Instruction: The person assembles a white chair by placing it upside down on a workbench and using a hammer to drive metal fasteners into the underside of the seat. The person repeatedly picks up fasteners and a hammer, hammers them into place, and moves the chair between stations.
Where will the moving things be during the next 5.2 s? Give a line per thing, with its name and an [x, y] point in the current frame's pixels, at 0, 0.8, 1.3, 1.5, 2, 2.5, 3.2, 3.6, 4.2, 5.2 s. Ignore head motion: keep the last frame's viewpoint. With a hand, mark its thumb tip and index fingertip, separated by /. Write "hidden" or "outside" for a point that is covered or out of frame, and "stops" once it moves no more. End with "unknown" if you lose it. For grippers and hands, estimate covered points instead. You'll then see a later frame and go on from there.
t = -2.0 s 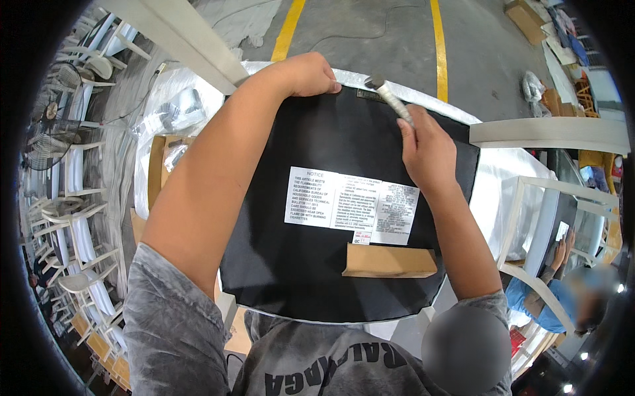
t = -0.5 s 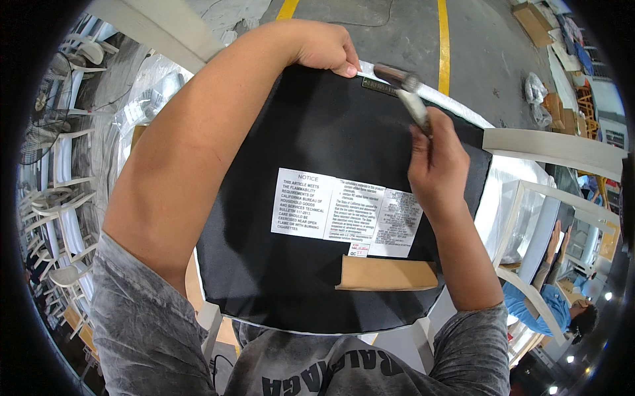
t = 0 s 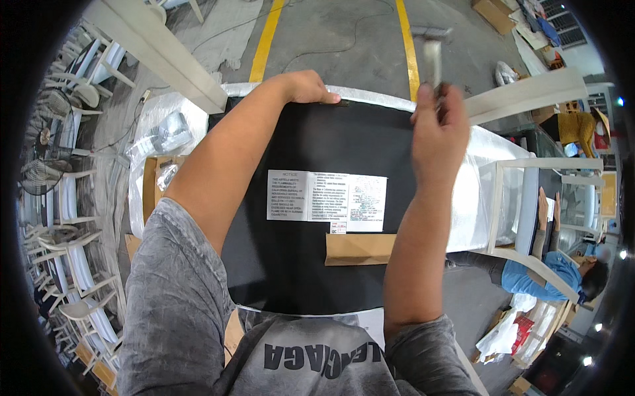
small hammer with pale handle: [433, 63] [366, 116] [404, 208] [368, 252] [289, 301] [226, 332] [147, 281] [146, 207] [137, 221] hidden
folded brown cardboard piece: [361, 248] [361, 248] [361, 248] [361, 248] [361, 248] [351, 333] [220, 179] [214, 185] stops
white cane-back armchair: [325, 203] [325, 203] [325, 203] [325, 203] [325, 203] [325, 203] [325, 203] [325, 203] [325, 203] [472, 229]
left hand: [342, 102]/[322, 99] [339, 96]/[314, 95] [306, 94]/[308, 92] [277, 73]/[278, 75] [310, 294]/[311, 296] [230, 339]/[229, 331] [151, 274]/[153, 277] [151, 206]/[150, 203] [146, 228]/[145, 224] [393, 272]/[392, 263]
right hand: [419, 92]/[426, 95] [372, 130]/[379, 122] [390, 227]/[398, 220] [368, 272]/[376, 257] [358, 268]/[372, 240] [338, 345]/[352, 329] [201, 184]/[231, 183] [213, 209]/[224, 203] [411, 350]/[451, 343] [536, 290]/[537, 288]

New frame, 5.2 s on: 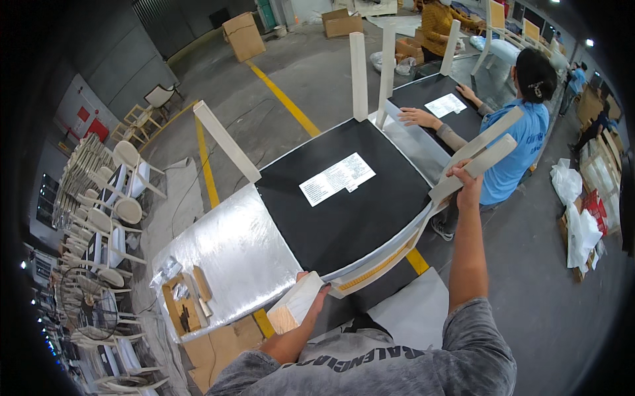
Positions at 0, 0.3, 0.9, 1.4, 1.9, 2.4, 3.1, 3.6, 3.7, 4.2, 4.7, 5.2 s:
white cane-back armchair: [342, 198] [343, 183] [339, 178] stops
left hand: [308, 273]/[311, 268] [328, 262]/[319, 256] [299, 286]/[314, 284] outside outside outside outside unknown
right hand: [455, 170]/[458, 166] [455, 152]/[457, 148] [402, 154]/[397, 153] [284, 339]/[291, 341] [213, 388]/[215, 389] outside unknown

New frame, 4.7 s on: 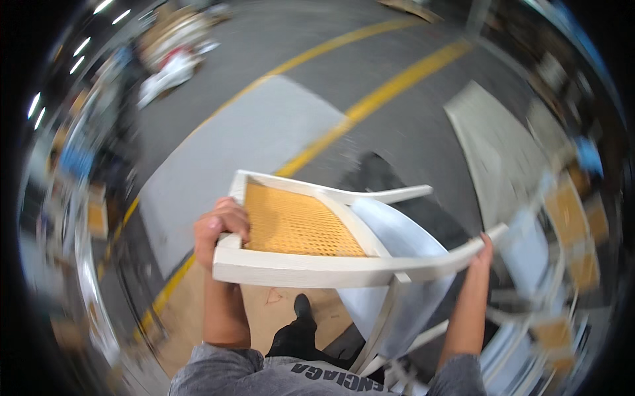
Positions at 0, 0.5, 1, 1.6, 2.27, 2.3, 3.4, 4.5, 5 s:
folded brown cardboard piece: [88, 307] [88, 307] [88, 307] hidden hidden hidden hidden [73, 323] [71, 313]
white cane-back armchair: [397, 267] [160, 171] [84, 166] [69, 243] [63, 263] [62, 261] [71, 265] [63, 275] [70, 271]
left hand: [215, 227]/[241, 240] [166, 331]/[174, 315] [108, 301]/[105, 285] [118, 285]/[116, 280] [110, 255]/[109, 248] [109, 255]/[108, 247] [89, 304]/[92, 306] [73, 317]/[73, 314] [71, 309]/[71, 307]
right hand: [471, 231]/[468, 232] [64, 115]/[74, 105] unknown

